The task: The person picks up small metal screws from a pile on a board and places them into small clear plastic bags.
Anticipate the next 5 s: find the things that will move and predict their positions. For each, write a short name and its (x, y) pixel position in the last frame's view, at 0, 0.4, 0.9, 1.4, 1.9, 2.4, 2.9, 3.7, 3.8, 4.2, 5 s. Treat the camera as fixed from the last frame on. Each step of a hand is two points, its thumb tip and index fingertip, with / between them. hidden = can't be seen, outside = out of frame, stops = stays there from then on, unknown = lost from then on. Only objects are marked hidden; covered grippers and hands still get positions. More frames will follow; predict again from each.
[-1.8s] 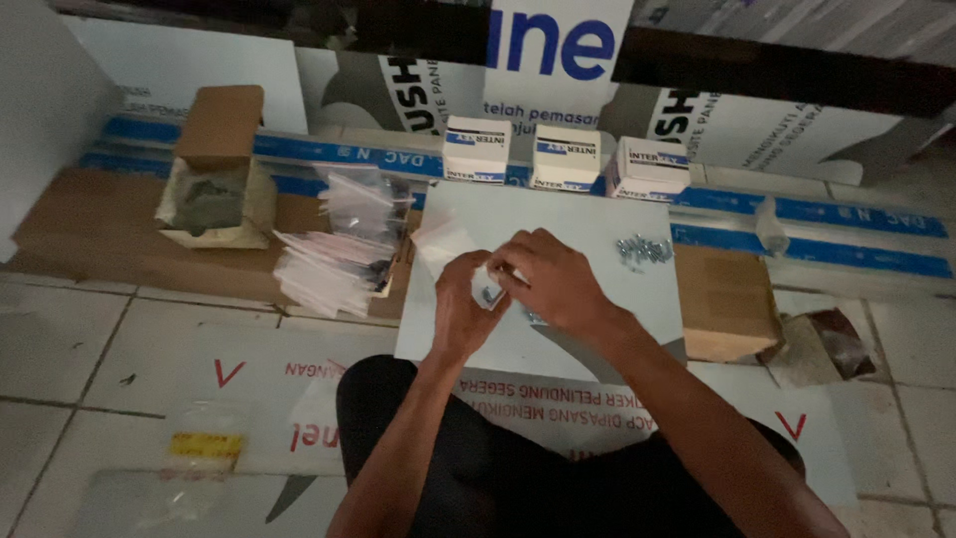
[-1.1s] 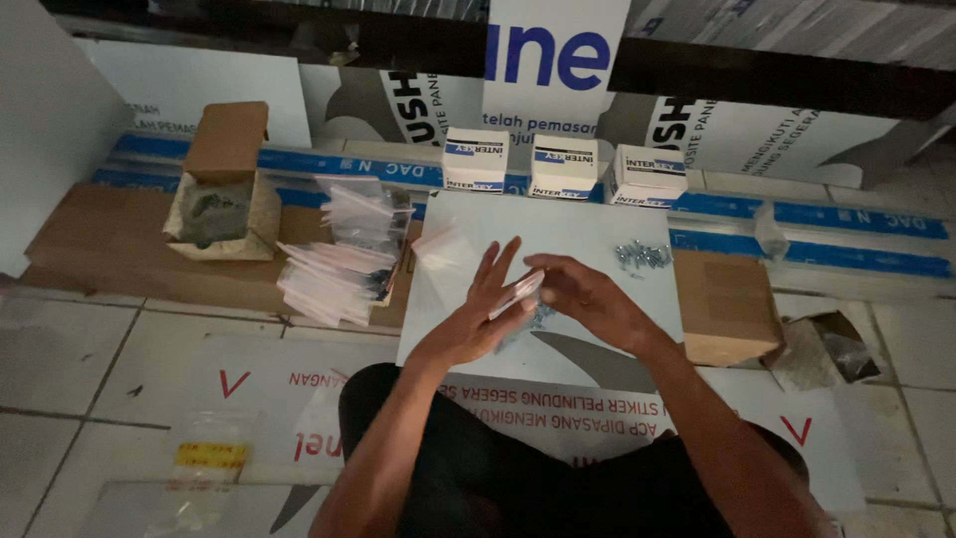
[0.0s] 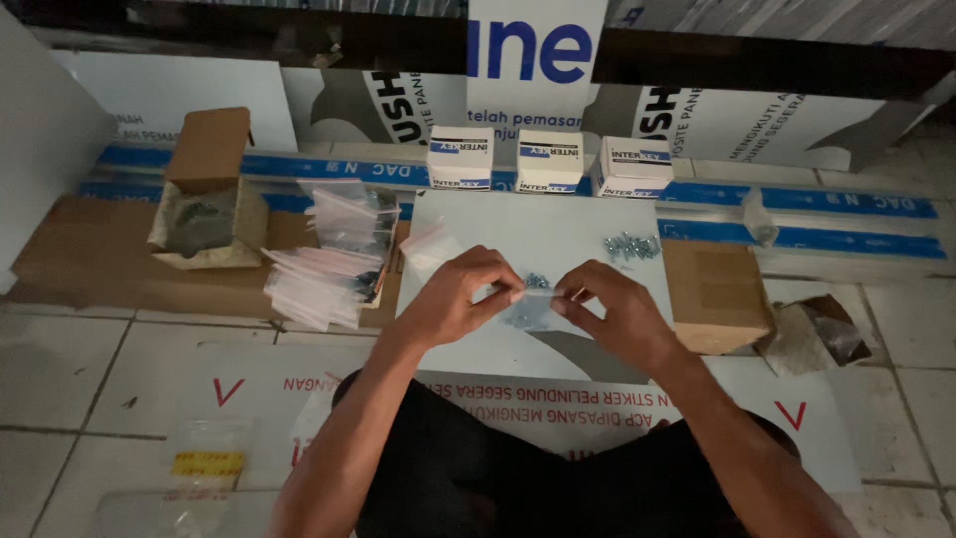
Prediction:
clear zip bag filled with screws: (533, 309) (540, 321) (539, 325) (547, 305) (552, 299) (558, 287) (543, 292) (538, 304) (541, 303) (523, 292) (355, 219)
left hand: (519, 292)/(519, 295) (517, 308)/(518, 303) (527, 311)/(527, 306) (534, 289)/(534, 286) (541, 262)/(564, 271) (550, 261)/(559, 259) (545, 244)/(545, 242) (555, 254)/(550, 252) (552, 253)/(550, 248) (525, 252)/(530, 244) (358, 192)/(352, 201)
right hand: (558, 302)/(558, 293) (571, 311)/(568, 311) (569, 311)/(569, 314) (575, 297)/(566, 289) (574, 278)/(571, 275) (580, 272)/(576, 259) (558, 304)/(548, 310) (556, 315)/(542, 317) (554, 320)/(545, 322) (564, 319)/(549, 309) (645, 325)/(627, 311)

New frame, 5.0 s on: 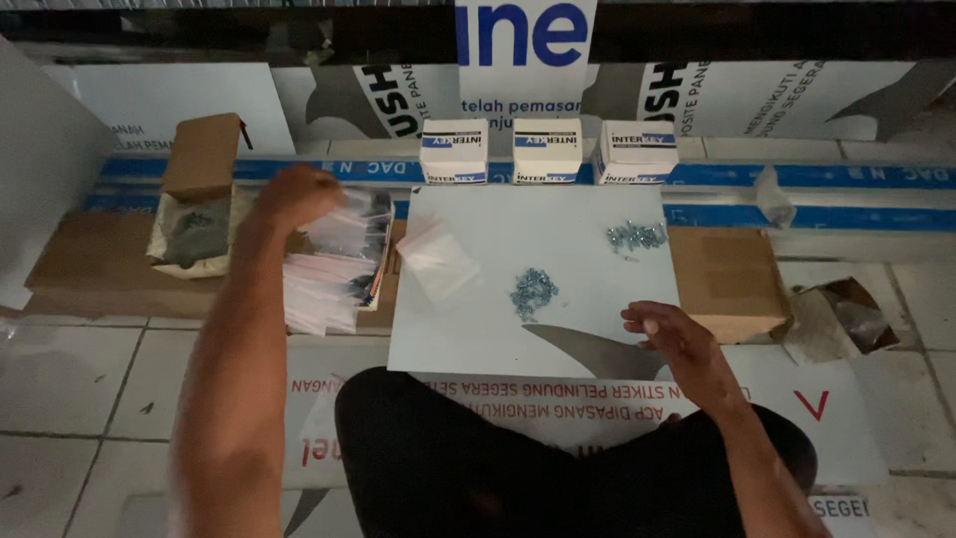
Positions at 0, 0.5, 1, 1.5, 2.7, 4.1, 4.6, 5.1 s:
small clear zip bag: hidden hidden hidden hidden (453, 248) (632, 307) (634, 307) (635, 316)
left hand: (349, 193)/(345, 202) (315, 144)/(292, 166) (267, 397)/(259, 386) (354, 430)/(318, 399) (446, 229)/(454, 228) (628, 326)/(626, 304) (631, 325)/(634, 313) (632, 349)/(639, 311)
right hand: (649, 319)/(630, 305) (640, 325)/(624, 306) (641, 326)/(626, 309) (640, 332)/(626, 314) (640, 328)/(626, 313) (631, 319)/(632, 319) (628, 314)/(631, 309) (641, 308)/(641, 308)

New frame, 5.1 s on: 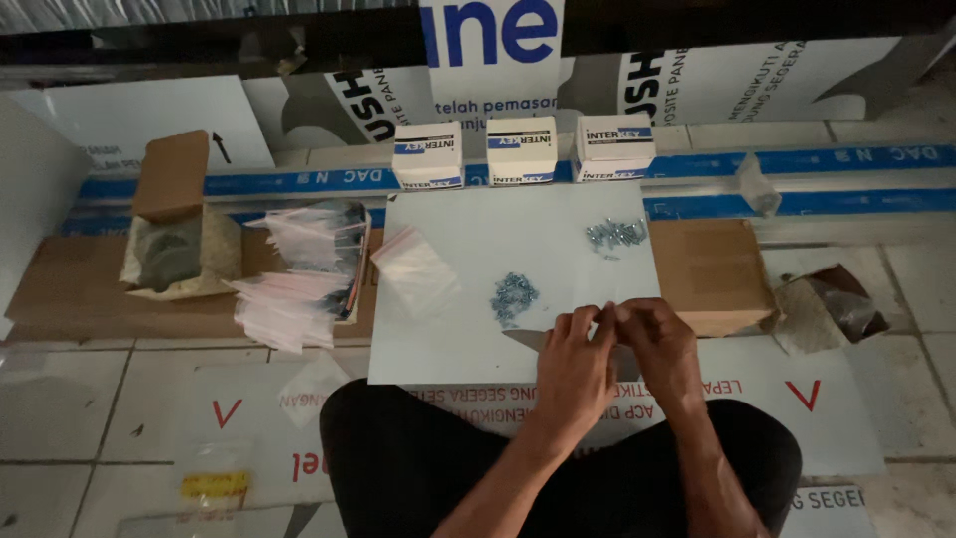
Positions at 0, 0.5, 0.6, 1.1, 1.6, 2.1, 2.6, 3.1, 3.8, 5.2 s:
small clear zip bag: (611, 317) (610, 311) (611, 310) (617, 307) (621, 325) (614, 323) (596, 316) (579, 327) (534, 362) (445, 348)
left hand: (609, 350)/(614, 312) (605, 349)/(608, 311) (603, 349)/(608, 311) (612, 330)/(612, 310) (627, 318)/(625, 309) (612, 312)/(605, 315) (575, 304)/(572, 308) (589, 367)/(592, 280) (528, 383)/(544, 330) (478, 355)/(455, 325)
right hand: (616, 309)/(617, 307) (617, 314)/(615, 308) (614, 312)/(612, 307) (622, 312)/(617, 311) (615, 321)/(617, 317) (620, 322)/(624, 317) (623, 320)/(621, 315) (597, 328)/(599, 309) (561, 355)/(541, 345) (576, 329)/(569, 288)

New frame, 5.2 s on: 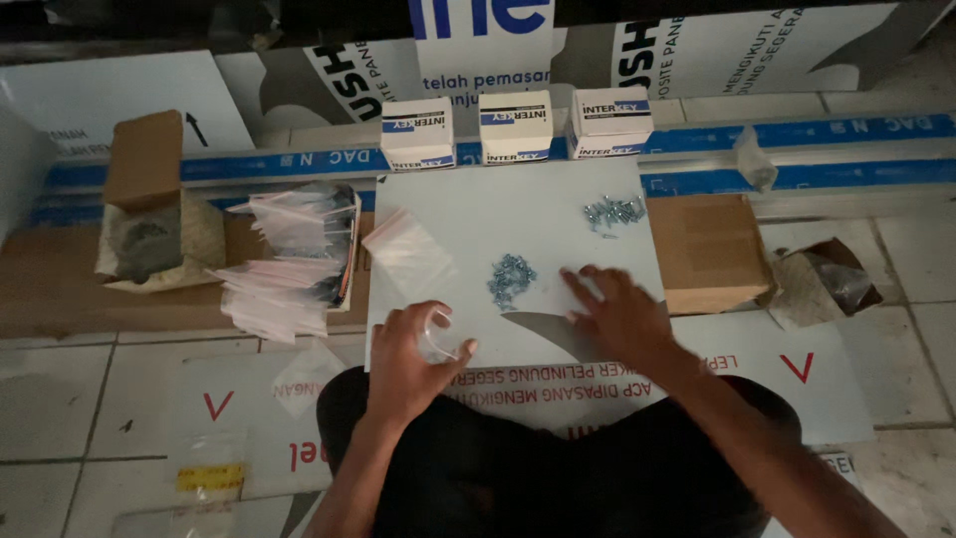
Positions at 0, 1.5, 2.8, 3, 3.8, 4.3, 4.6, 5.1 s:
small clear zip bag: (438, 338) (408, 333) (442, 310) (450, 298) stops
left hand: (473, 344)/(448, 314) (441, 331)/(416, 305) (478, 310)/(451, 285) (482, 301)/(455, 276) (482, 299)/(454, 273) (482, 300)/(455, 278) (483, 294)/(463, 279) (477, 291)/(449, 271)
right hand: (570, 312)/(563, 271) (540, 319)/(534, 278) (529, 259)/(534, 259) (536, 256)/(536, 255) (540, 232)/(539, 232) (528, 258)/(529, 253) (461, 286)/(460, 276) (526, 279)/(522, 274)

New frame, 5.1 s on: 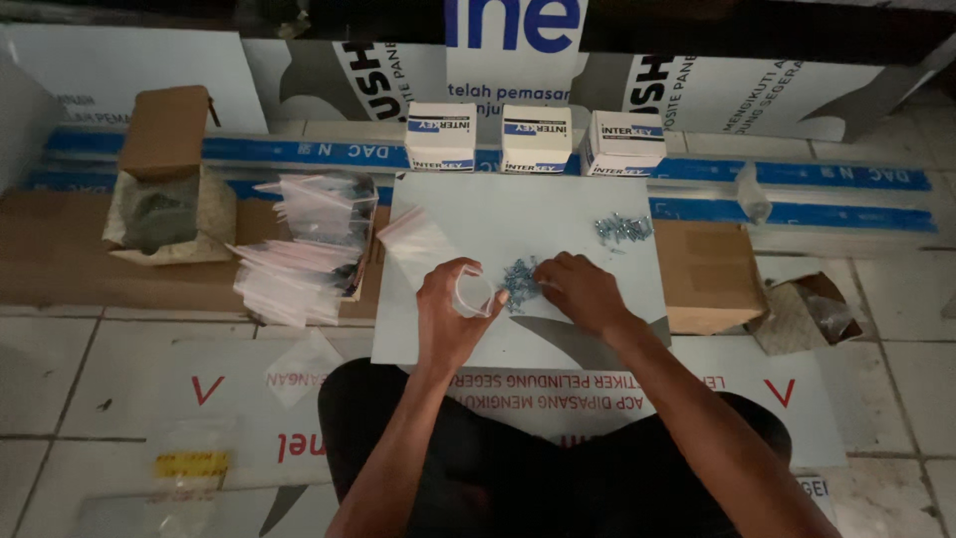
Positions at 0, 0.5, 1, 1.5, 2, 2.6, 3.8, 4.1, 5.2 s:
right hand: (544, 286)/(539, 281) (531, 259)/(529, 250) (549, 278)/(545, 270) (547, 285)/(547, 284) (514, 272)/(506, 258) (540, 295)/(539, 290) (492, 287)/(491, 280) (523, 286)/(515, 278) (513, 283)/(505, 274)

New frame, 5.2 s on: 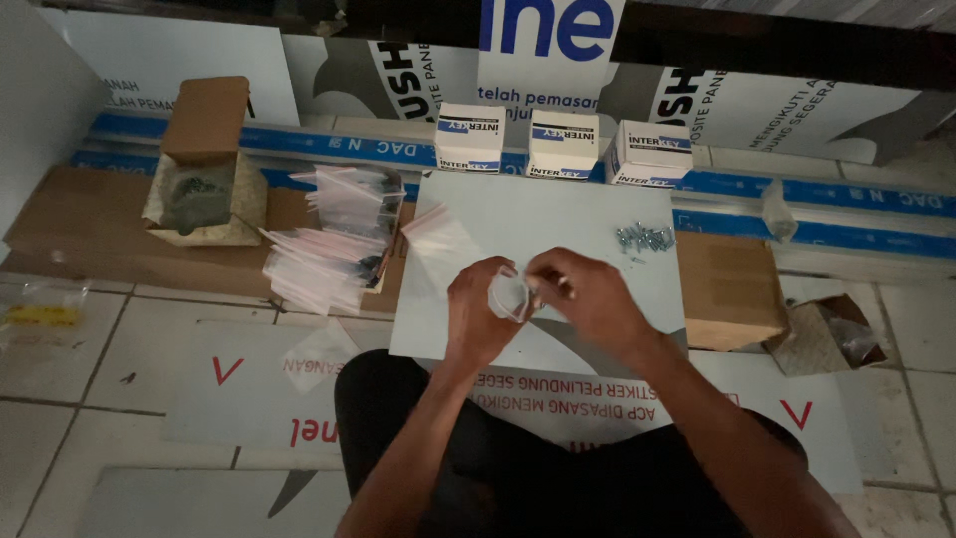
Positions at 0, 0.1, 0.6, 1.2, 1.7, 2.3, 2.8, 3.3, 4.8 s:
right hand: (536, 282)/(528, 273) (518, 290)/(517, 282) (595, 258)/(590, 251) (574, 277)/(577, 275) (576, 240)/(571, 232) (572, 277)/(573, 266) (524, 290)/(522, 274) (581, 281)/(580, 272) (581, 282)/(583, 280)

